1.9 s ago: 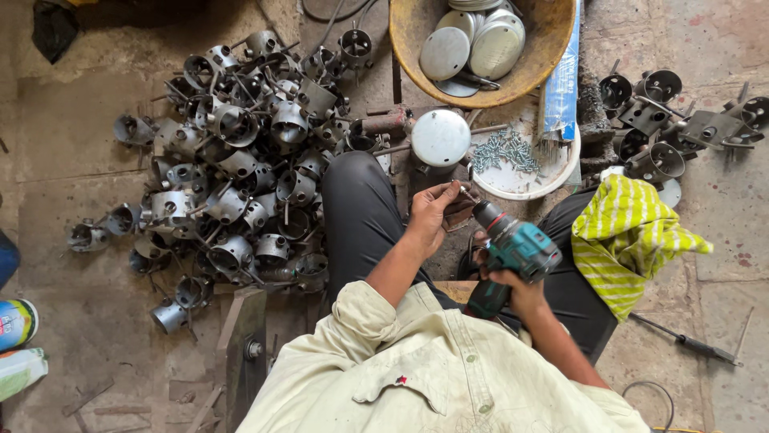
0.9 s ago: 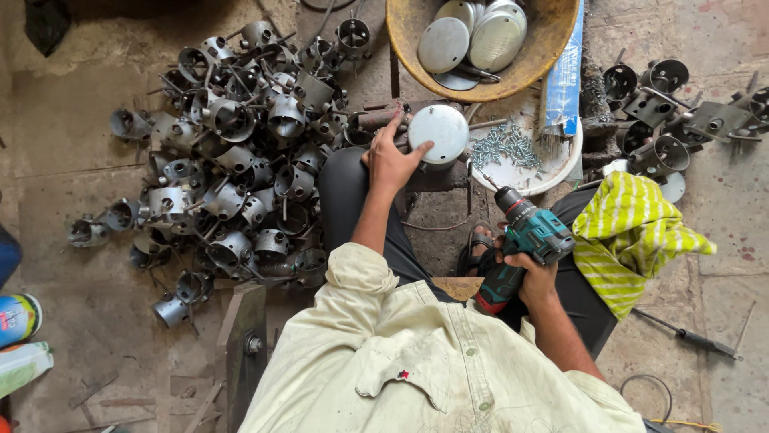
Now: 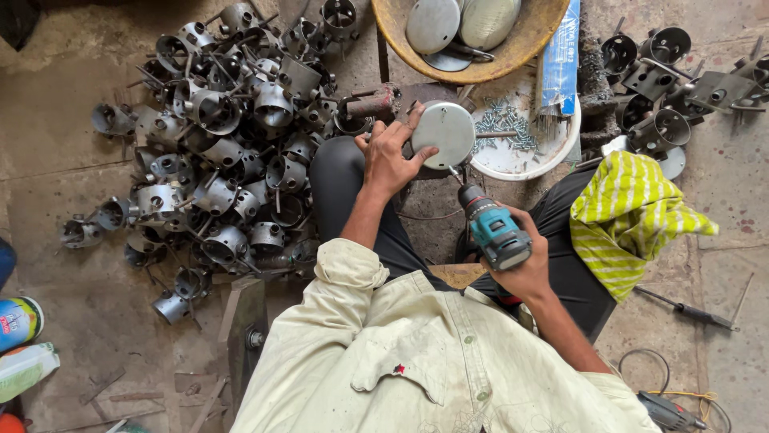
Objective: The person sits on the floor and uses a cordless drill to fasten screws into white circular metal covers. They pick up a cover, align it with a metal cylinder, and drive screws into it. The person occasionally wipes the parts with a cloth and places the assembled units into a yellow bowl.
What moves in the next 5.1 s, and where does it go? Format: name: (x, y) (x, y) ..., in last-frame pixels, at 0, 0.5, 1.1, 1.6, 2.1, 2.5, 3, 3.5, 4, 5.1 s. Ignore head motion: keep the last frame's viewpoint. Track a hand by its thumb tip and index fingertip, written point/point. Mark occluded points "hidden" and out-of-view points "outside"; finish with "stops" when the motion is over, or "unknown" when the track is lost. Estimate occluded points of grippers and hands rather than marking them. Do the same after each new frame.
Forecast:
teal cordless drill: (494, 232) (483, 225) (489, 173) (450, 115) (453, 108) (451, 114) (447, 117) (446, 120) (446, 121) (499, 88)
metal cylinder with white cover: (442, 135) (442, 136) (441, 131) (425, 121) (422, 120) (421, 123) (420, 122) (417, 123) (416, 123) (434, 127)
left hand: (438, 154)/(421, 106) (443, 157)/(422, 108) (444, 151)/(420, 104) (429, 134)/(411, 100) (430, 134)/(411, 100) (430, 136)/(415, 101) (427, 136)/(412, 101) (427, 136)/(408, 103) (429, 135)/(409, 104) (436, 143)/(414, 102)
right hand: (479, 257)/(499, 208) (471, 246)/(484, 199) (503, 207)/(490, 155) (486, 144)/(455, 101) (486, 131)/(467, 90) (483, 133)/(447, 90) (485, 133)/(443, 90) (482, 137)/(431, 92) (483, 139)/(432, 98) (509, 135)/(493, 73)

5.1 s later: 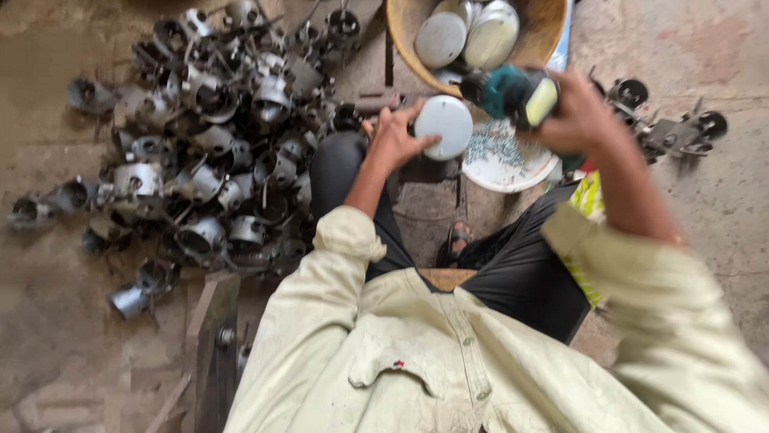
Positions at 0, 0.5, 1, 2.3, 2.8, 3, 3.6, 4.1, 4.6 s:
teal cordless drill: (514, 95) (519, 172) (508, 193) (483, 77) (465, 59) (468, 58) (467, 55) (462, 60) (462, 58)
metal cylinder with white cover: (443, 127) (458, 147) (460, 150) (448, 131) (444, 122) stops
left hand: (442, 143)/(424, 103) (453, 166)/(451, 114) (456, 164)/(454, 116) (443, 140)/(431, 105) (440, 129)/(428, 97) (440, 129)/(427, 96) (440, 128)/(430, 86) stops
right hand: (519, 139)/(509, 81) (493, 201)/(521, 155) (488, 217)/(513, 173) (498, 110)/(498, 66) (495, 86)/(494, 60) (495, 86)/(495, 58) (494, 86)/(498, 70) (494, 83)/(498, 61) (496, 82)/(498, 59)

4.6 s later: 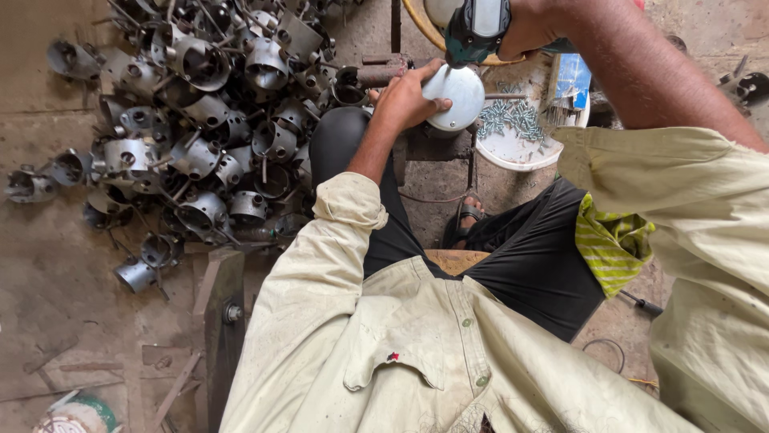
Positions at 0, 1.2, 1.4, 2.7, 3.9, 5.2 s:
teal cordless drill: (478, 26) (477, 18) (489, 18) (527, 134) (499, 77) (567, 190)
left hand: (451, 107)/(437, 59) (450, 109)/(438, 60) (450, 109)/(438, 62) (451, 99)/(435, 54) (450, 96)/(436, 50) (439, 100)/(422, 55)
right hand: (516, 55)/(519, 27) (514, 52)/(509, 26) (518, 63)/(509, 37) (512, 177)/(508, 139) (520, 111)/(508, 81) (581, 233)/(563, 177)

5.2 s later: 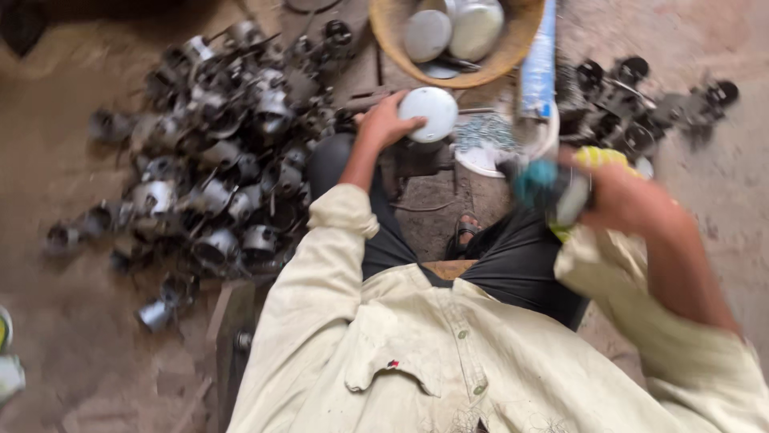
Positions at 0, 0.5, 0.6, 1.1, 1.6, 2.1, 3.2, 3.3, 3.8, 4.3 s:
teal cordless drill: (547, 189) (574, 306) (580, 303) (558, 321) (566, 333) (515, 295) (550, 293) stops
metal cylinder with white cover: (428, 114) (493, 87) (558, 86) (682, 107) hidden hidden hidden hidden hidden hidden
yellow-green striped cloth: (597, 165) (597, 165) (597, 165) (597, 165) (597, 165) (597, 165) (597, 165) (597, 165) (616, 201) (594, 191)
open metal cylinder with rods: hidden hidden hidden hidden (281, 229) (284, 261) (271, 230) (248, 221) (367, 95) (509, 123)
left hand: (423, 125)/(405, 92) (474, 116)/(454, 84) (535, 112)/(518, 72) (657, 108)/(658, 56) (292, 230)/(269, 218) (311, 268)/(296, 266) (267, 233)/(260, 227) (241, 229)/(236, 227) (323, 102)/(332, 91) (487, 101)/(496, 106)
right hand: (558, 219)/(533, 171) (570, 316)/(535, 273) (575, 312)/(534, 270) (570, 332)/(545, 282) (598, 316)/(557, 292) (539, 319)/(500, 254) (655, 170)/(669, 155) (636, 180)/(641, 173) (638, 162)/(642, 157) (524, 188)/(531, 157)

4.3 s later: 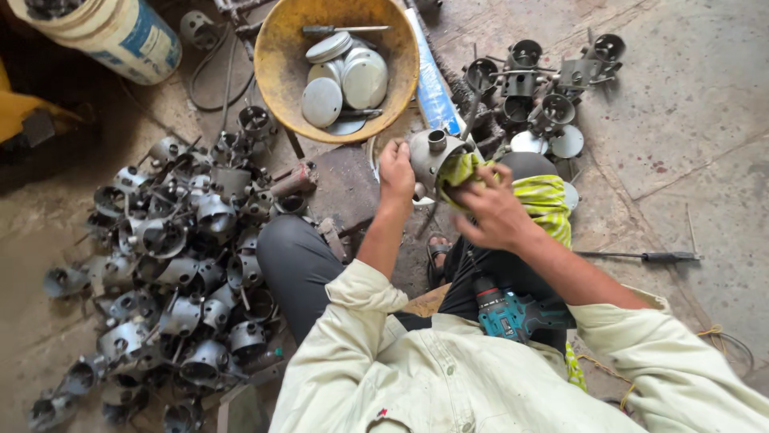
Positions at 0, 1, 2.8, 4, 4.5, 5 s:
yellow-green striped cloth: (523, 202) (492, 191) (527, 191) (546, 188) (514, 208) (512, 206)
open metal cylinder with rods: (435, 156) (441, 149) (424, 161) (454, 162) (365, 170) (350, 195)
left hand: (407, 145)/(417, 146) (407, 132)/(411, 129) (386, 151)/(384, 147) (421, 165)/(438, 155) (340, 163)/(330, 156) (337, 173)/(330, 165)
right hand: (457, 220)/(451, 190) (493, 195)/(475, 186) (558, 152)/(550, 155) (481, 182)/(483, 153) (520, 194)/(522, 198) (529, 193)/(535, 194)

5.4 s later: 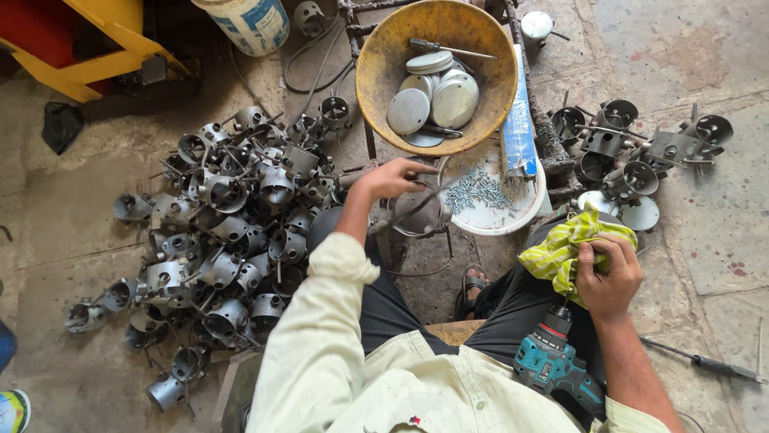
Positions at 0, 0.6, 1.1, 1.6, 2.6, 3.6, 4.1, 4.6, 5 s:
teal cordless drill: (550, 360) (550, 360) (550, 360) (550, 360) (550, 360) (550, 360) (550, 360) (546, 328) (661, 336)
yellow-green striped cloth: (570, 249) (570, 251) (598, 246) (560, 221) (579, 227) (587, 219) (638, 237) stops
white round metal cover: (407, 111) (416, 104) (415, 91) (513, 223) (527, 220) (523, 218) (409, 189) (416, 196) (411, 195)
left hand: (421, 191)/(436, 170) (428, 133)/(408, 82) (425, 116)/(405, 87) (506, 196)/(542, 203) (500, 209)/(501, 206) (493, 201)/(497, 200) (387, 176)/(384, 168) (411, 186)/(401, 164) (497, 221)/(507, 213)
right hand: (586, 242)/(592, 243) (613, 242)/(622, 238) (618, 243)/(633, 243) (520, 260)/(523, 234) (574, 217)/(579, 211) (605, 220)/(609, 200) (591, 287)/(606, 279) (541, 374)/(561, 305) (606, 379)/(614, 299)

